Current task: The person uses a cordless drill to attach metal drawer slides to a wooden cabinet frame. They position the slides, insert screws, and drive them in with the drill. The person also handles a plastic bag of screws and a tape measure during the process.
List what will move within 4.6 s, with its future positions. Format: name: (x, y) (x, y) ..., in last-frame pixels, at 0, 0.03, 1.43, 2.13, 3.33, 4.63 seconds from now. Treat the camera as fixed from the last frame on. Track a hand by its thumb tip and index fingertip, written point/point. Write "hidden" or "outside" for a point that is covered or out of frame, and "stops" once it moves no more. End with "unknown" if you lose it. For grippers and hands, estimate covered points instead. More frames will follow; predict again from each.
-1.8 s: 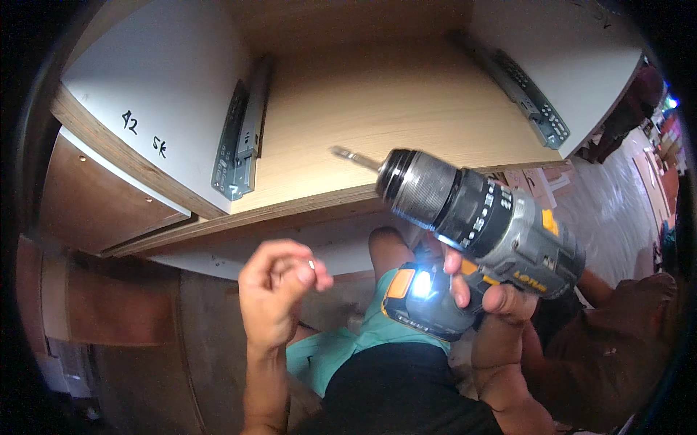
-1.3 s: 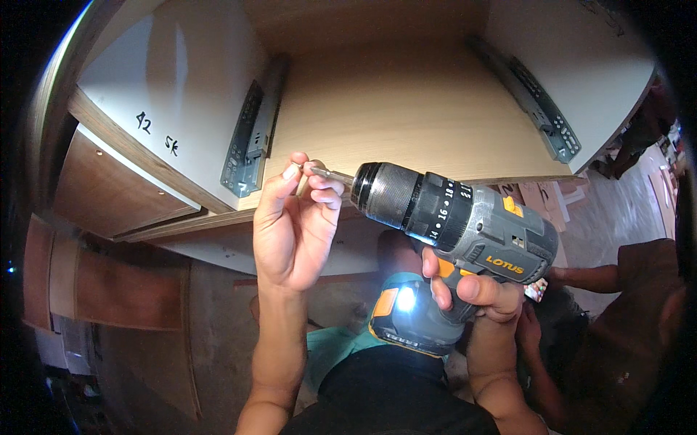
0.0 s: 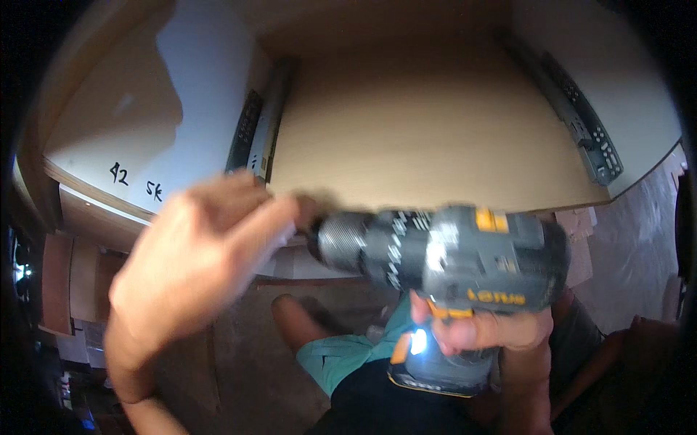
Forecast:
gray and yellow cordless drill: (457, 291) (454, 283) (324, 130) (315, 113) (330, 106) (317, 110)
left hand: (273, 243)/(284, 215) (267, 227)/(278, 199) (253, 94)/(276, 77) (255, 79)/(278, 61) (269, 77)/(283, 63) (278, 70)/(269, 78)
right hand: (457, 340)/(431, 260) (450, 327)/(420, 257) (307, 70)/(298, 87) (302, 50)/(295, 62) (322, 49)/(314, 58) (305, 62)/(299, 70)

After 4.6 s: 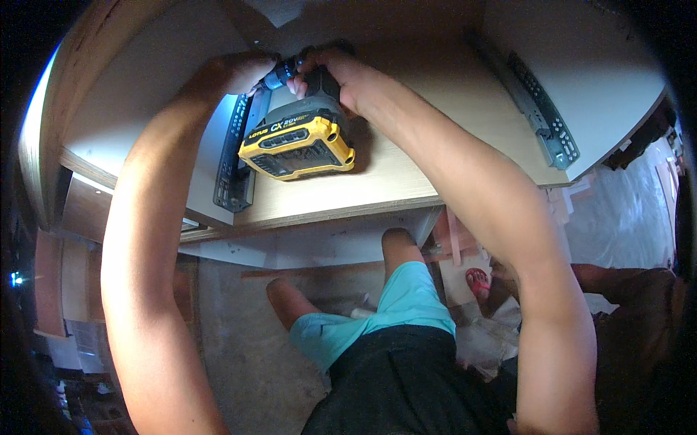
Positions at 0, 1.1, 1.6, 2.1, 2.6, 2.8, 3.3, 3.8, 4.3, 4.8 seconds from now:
gray and yellow cordless drill: (308, 109) (310, 104) (313, 103) (310, 106) (322, 105) (333, 101) (345, 94) (347, 100) (376, 62) (331, 37)
left hand: (274, 71)/(265, 78) (249, 85)/(253, 80) (250, 82)/(254, 79) (257, 92)/(256, 78) (245, 94)/(253, 78) (246, 94)/(257, 85) (252, 94)/(254, 88) (298, 60)/(292, 55) (296, 44)/(296, 52) (244, 29)/(240, 31)
right hand: (299, 67)/(294, 73) (297, 63)/(294, 65) (301, 63)/(296, 64) (298, 67)/(296, 66) (296, 63)/(294, 68) (321, 52)/(317, 57) (328, 49)/(324, 52) (336, 54)/(332, 57) (384, 69)/(393, 53) (323, 58)/(320, 47)

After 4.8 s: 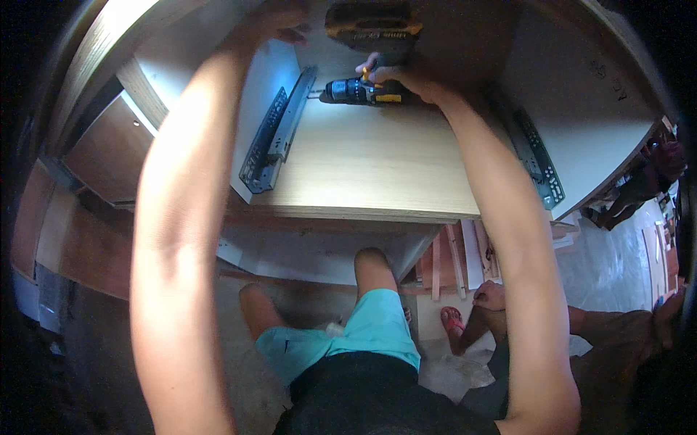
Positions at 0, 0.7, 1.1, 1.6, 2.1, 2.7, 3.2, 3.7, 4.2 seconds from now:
gray and yellow cordless drill: (376, 63) (379, 73) (371, 71) (371, 75) (372, 78) (370, 78) (369, 79) (362, 74) (359, 76)
left hand: (298, 32)/(293, 33) (280, 84)/(290, 83) (284, 87)/(294, 83) (285, 93)/(298, 87) (284, 91)/(295, 90) (283, 91)/(293, 92) (283, 93)/(299, 84) (290, 87)/(302, 85) (286, 87)/(298, 88)
right hand: (365, 79)/(363, 69) (374, 58)/(371, 64) (362, 57)/(353, 62) (361, 54)/(350, 62) (359, 56)/(351, 62) (359, 54)/(349, 60) (356, 55)/(351, 59) (354, 53)/(342, 56) (345, 55)/(342, 58)

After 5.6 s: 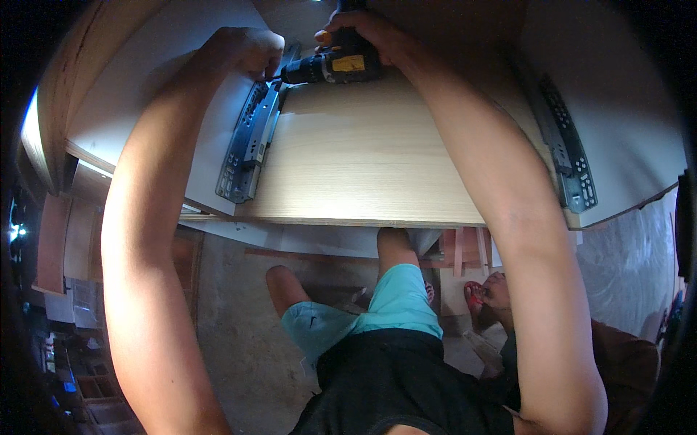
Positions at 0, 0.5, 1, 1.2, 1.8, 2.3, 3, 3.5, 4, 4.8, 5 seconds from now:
left hand: (257, 80)/(263, 74) (265, 83)/(268, 81) (271, 84)/(271, 78) (261, 83)/(260, 76) (260, 78)/(262, 75) (262, 75)/(263, 73) (260, 76)/(262, 74) (268, 69)/(266, 69) (259, 78)/(257, 72) (259, 69)/(259, 65) (268, 55)/(266, 41)

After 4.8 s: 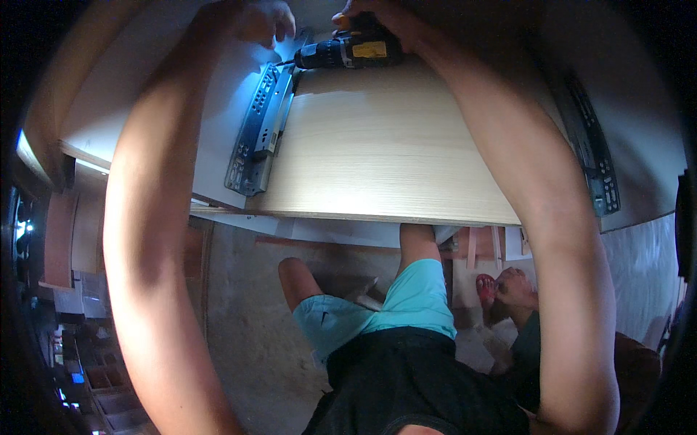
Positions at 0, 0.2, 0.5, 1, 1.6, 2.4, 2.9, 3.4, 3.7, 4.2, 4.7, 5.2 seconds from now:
gray and yellow cordless drill: (363, 40) (370, 37) (356, 39) (366, 37) (367, 39) (368, 38) (365, 38) (362, 37) (362, 38) (357, 28) (354, 21) (355, 21)
left hand: (270, 53)/(269, 49) (280, 37)/(278, 23) (93, 172)/(67, 187) (101, 101)/(76, 135) (92, 112)/(86, 112) (89, 115)/(82, 113) stops
right hand: (335, 14)/(338, 19) (346, 13)/(349, 17) (343, 10)/(344, 12) (349, 10)/(349, 14) (349, 14)/(354, 15) (347, 9)/(354, 13) (343, 9)/(348, 12) (340, 9)/(344, 13) (339, 11)/(343, 14) (336, 8)/(337, 6) (330, 5)/(332, 3) (326, 5)/(330, 4)

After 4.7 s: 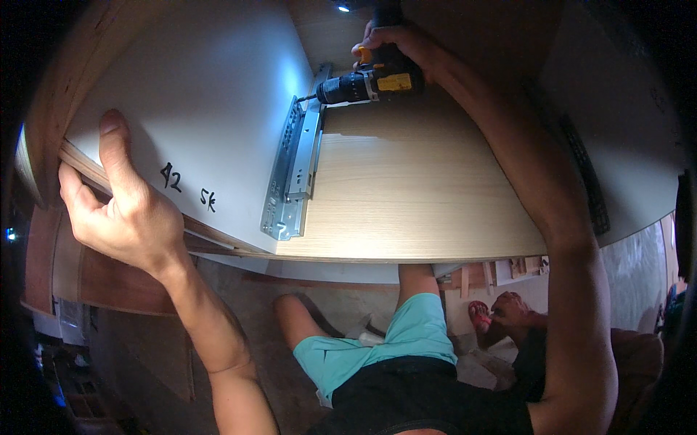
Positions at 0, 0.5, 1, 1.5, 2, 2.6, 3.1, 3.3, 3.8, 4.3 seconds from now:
gray and yellow cordless drill: (383, 65) (383, 65) (384, 68) (386, 67) (400, 78) (427, 224) (468, 388) (472, 396) (447, 354) (428, 390)
left hand: (111, 111)/(96, 114) (111, 111)/(93, 114) (107, 119)/(94, 115) (112, 113)/(95, 115) (130, 103)/(96, 120) (315, 335)/(342, 305) outside/(410, 382) outside/(418, 396) (367, 406)/(390, 364) (278, 325)/(272, 312)
right hand: (365, 46)/(362, 43) (360, 45)/(359, 44) (364, 50)/(363, 47) (366, 48)/(360, 52) (378, 57)/(375, 57) (461, 240)/(463, 205) (462, 363)/(452, 388) (492, 360)/(511, 406) (431, 420)/(422, 356) (399, 406)/(398, 355)

